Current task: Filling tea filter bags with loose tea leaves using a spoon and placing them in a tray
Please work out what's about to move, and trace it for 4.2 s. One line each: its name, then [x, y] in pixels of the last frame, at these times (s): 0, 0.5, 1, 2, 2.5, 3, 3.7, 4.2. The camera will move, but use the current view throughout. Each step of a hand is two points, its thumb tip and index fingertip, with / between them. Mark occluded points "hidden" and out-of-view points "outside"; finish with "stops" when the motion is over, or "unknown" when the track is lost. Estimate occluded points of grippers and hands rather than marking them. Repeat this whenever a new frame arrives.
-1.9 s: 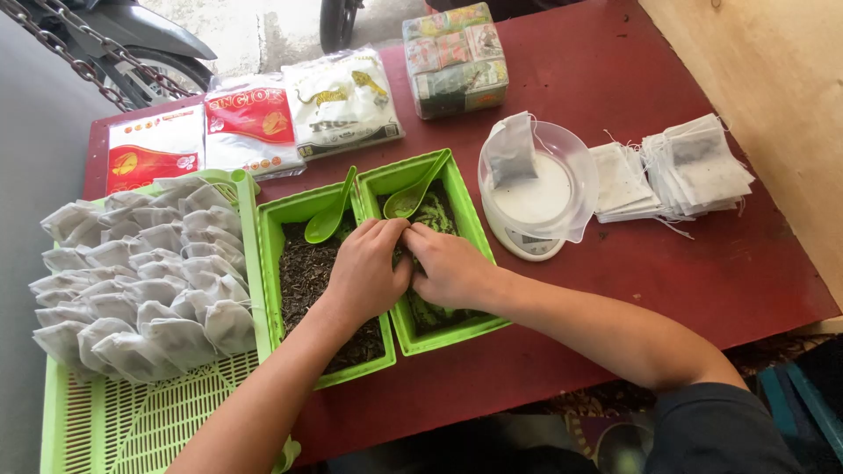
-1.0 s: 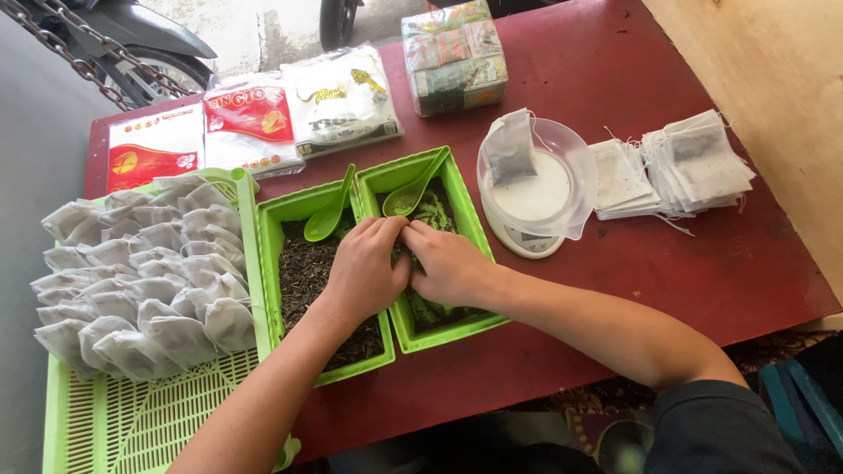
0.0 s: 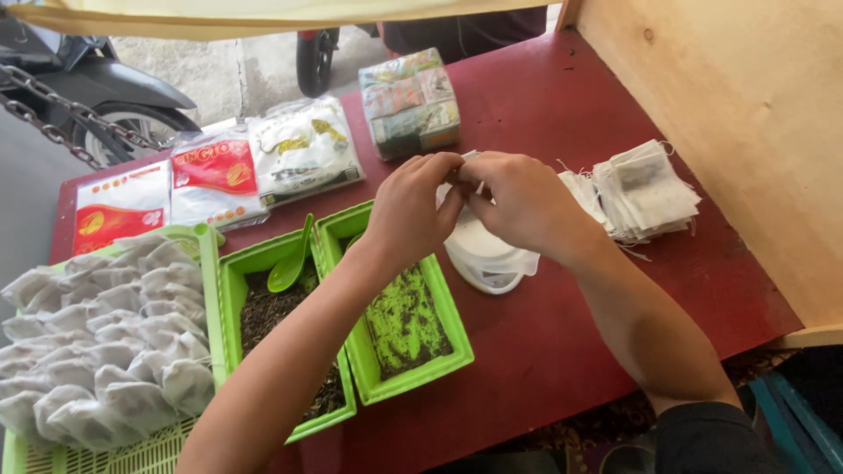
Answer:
filled white tea filter bag: [464, 184] [465, 177] [474, 187] [333, 272] [310, 302] [310, 304] [298, 305] [287, 305]
left hand: [461, 189]/[461, 169] [468, 177]/[466, 146] [469, 176]/[476, 143] [319, 262]/[318, 255] [286, 291]/[286, 287] [288, 293]/[291, 292] [281, 291]/[290, 293] [266, 289]/[274, 291]
right hand: [469, 200]/[467, 190] [478, 177]/[475, 153] [483, 173]/[482, 149] [330, 261]/[325, 258] [294, 285]/[298, 290] [294, 279]/[306, 289] [293, 286]/[307, 298] [284, 297]/[277, 269]

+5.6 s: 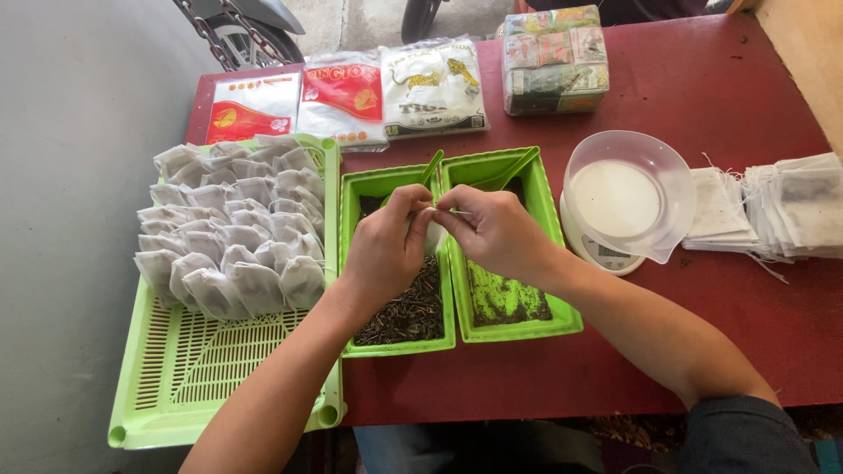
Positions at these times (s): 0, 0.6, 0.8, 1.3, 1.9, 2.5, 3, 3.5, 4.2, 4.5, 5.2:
filled white tea filter bag: [432, 232] [418, 229] [376, 226] [283, 289] [291, 300] [292, 301] [290, 302] [288, 292] [287, 290] [289, 292] [305, 290]
left hand: [427, 210]/[427, 199] [419, 201]/[430, 202] [395, 235]/[391, 204] [293, 319]/[284, 281] [278, 290]/[285, 282] [276, 296]/[278, 287] [295, 341]/[301, 334] [304, 326]/[306, 315] [306, 323]/[304, 312] [290, 286]/[275, 267] [327, 217]/[332, 195]
right hand: [440, 215]/[435, 213] [429, 198]/[424, 203] [390, 197]/[399, 211] [293, 262]/[299, 270] [304, 283]/[309, 282] [299, 278]/[305, 271] [299, 287]/[304, 280] [297, 287]/[302, 284] [298, 281]/[302, 274] [298, 269]/[300, 261] [350, 234]/[355, 226]

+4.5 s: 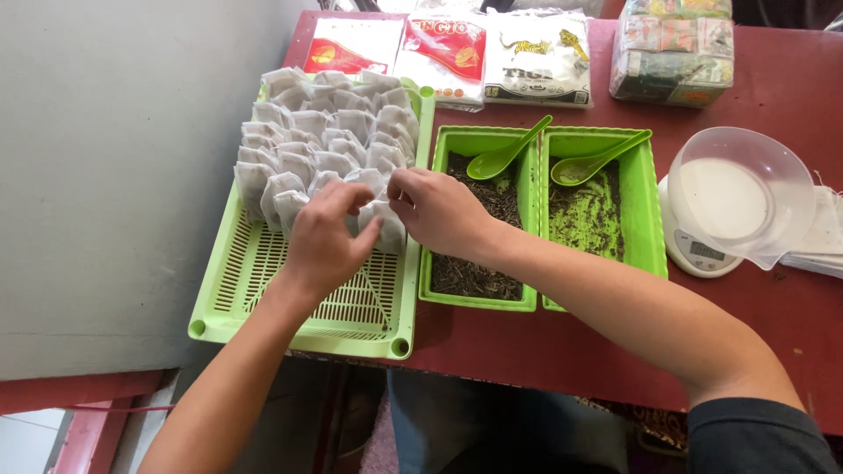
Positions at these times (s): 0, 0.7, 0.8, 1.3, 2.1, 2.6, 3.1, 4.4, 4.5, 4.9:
empty white tea filter bag: hidden hidden hidden hidden outside [827, 204] outside [732, 156] [665, 153] [559, 188]
left hand: [382, 221]/[372, 199] [427, 162]/[438, 141] [447, 135]/[451, 122] [598, 198]/[597, 195] [819, 258]/outside [806, 244]/[834, 233] [821, 226]/outside [703, 151]/[712, 128] [633, 163]/[641, 130] [544, 177]/[544, 170]
right hand: [393, 206]/[395, 199] [458, 177]/[463, 171] [473, 176]/[469, 180] [638, 191]/[642, 191] [832, 261]/[842, 254] [819, 259]/[831, 257] outside [766, 152]/[778, 129] [694, 147]/[705, 121] [567, 180]/[566, 162]

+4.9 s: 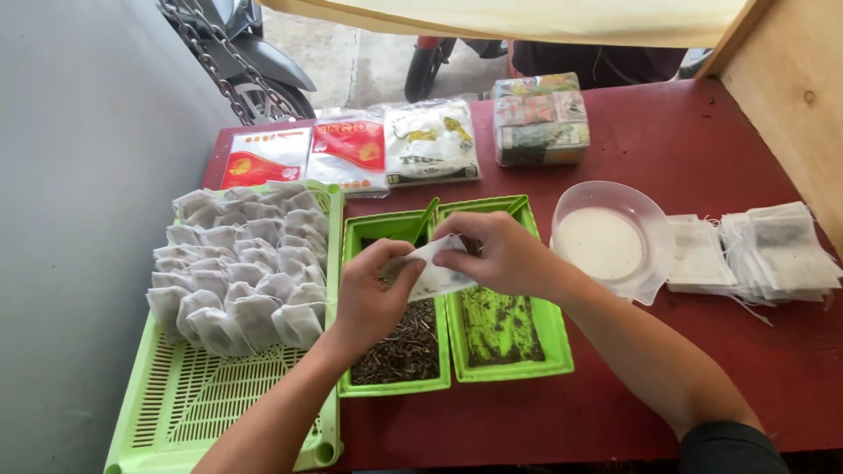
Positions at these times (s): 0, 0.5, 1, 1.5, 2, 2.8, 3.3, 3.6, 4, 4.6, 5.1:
left hand: [420, 260]/[419, 254] [425, 254]/[423, 249] [404, 251]/[417, 248] [387, 246]/[400, 245] [420, 263]/[422, 234] [424, 261]/[413, 243] [424, 263]/[407, 240] [425, 263]/[410, 247] [427, 264]/[412, 250] [429, 269]/[423, 259] [421, 264]/[408, 268]
right hand: [437, 261]/[432, 246] [435, 252]/[431, 249] [440, 247]/[432, 250] [436, 257]/[434, 252] [431, 259]/[429, 254] [431, 253]/[432, 251] [432, 253]/[431, 253] [432, 253]/[431, 252] [431, 256]/[428, 255] [429, 254]/[428, 255] [438, 241]/[433, 238]

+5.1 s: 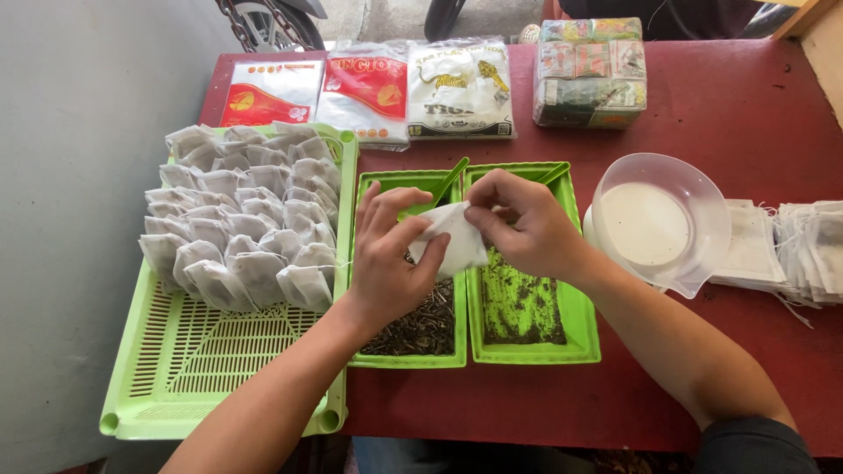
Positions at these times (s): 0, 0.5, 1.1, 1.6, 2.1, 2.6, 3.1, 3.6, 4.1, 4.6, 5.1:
empty white tea filter bag: [448, 238] [427, 229] [435, 240] [438, 240] [441, 245] [441, 254] [435, 252] [435, 250] [434, 253] [397, 214] [394, 212]
green plastic spoon: [445, 186] [445, 186] [445, 186] [445, 186] [445, 186] [445, 186] [445, 186] [445, 186] [445, 186] [445, 186] [422, 194]
left hand: [448, 234]/[433, 236] [462, 253]/[386, 168] [459, 261]/[428, 189] [464, 267]/[437, 195] [463, 264]/[441, 226] [462, 277]/[447, 220] [452, 263]/[449, 234] [450, 276]/[455, 216] [455, 272]/[456, 251] [413, 217]/[411, 208] [411, 215]/[408, 208]
right hand: [469, 209]/[464, 205] [463, 214]/[465, 213] [451, 266]/[438, 226] [459, 255]/[463, 256] [469, 290]/[454, 250] [470, 283]/[433, 264] [454, 274]/[451, 274] [438, 271]/[441, 270] [450, 270]/[454, 268] [470, 196]/[472, 190] [455, 185]/[456, 163]

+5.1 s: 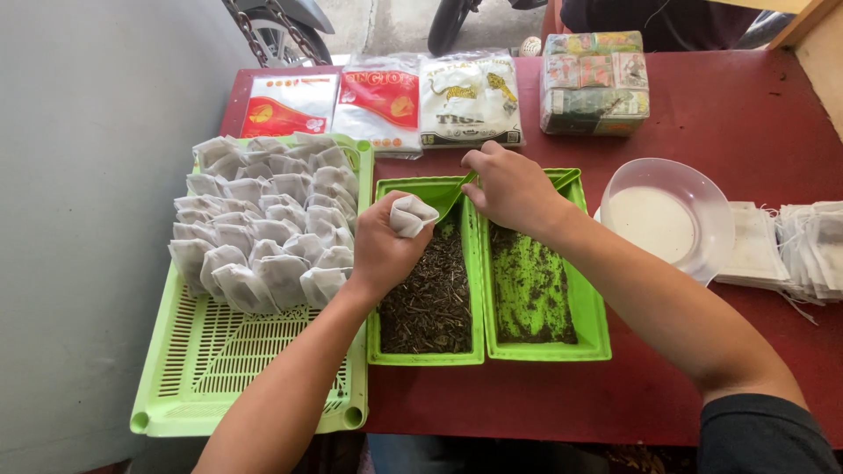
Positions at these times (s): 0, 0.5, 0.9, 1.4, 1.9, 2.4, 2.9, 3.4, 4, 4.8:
empty white tea filter bag: [412, 216] [404, 207] [409, 223] [398, 220] [404, 226] [403, 224] [395, 219] [372, 210] [377, 212] [386, 213]
green plastic spoon: [449, 196] [423, 209] [413, 218] [425, 215] [428, 218] [420, 217] [424, 204] [384, 206] [392, 206] [414, 228]
left hand: [428, 219]/[425, 213] [419, 210]/[415, 202] [421, 228]/[420, 219] [420, 227]/[414, 217] [428, 234]/[422, 215] [426, 234]/[420, 210] [419, 225]/[409, 204] [398, 209]/[387, 192] [405, 212]/[392, 196] [413, 215]/[403, 199]
right hand: [468, 191]/[468, 170] [432, 204]/[414, 193] [436, 216]/[429, 212] [454, 227]/[448, 223] [453, 221]/[447, 225] [453, 228]/[449, 229] [471, 206]/[464, 214] [428, 230]/[418, 219] [437, 235]/[422, 224] [448, 222]/[456, 223]

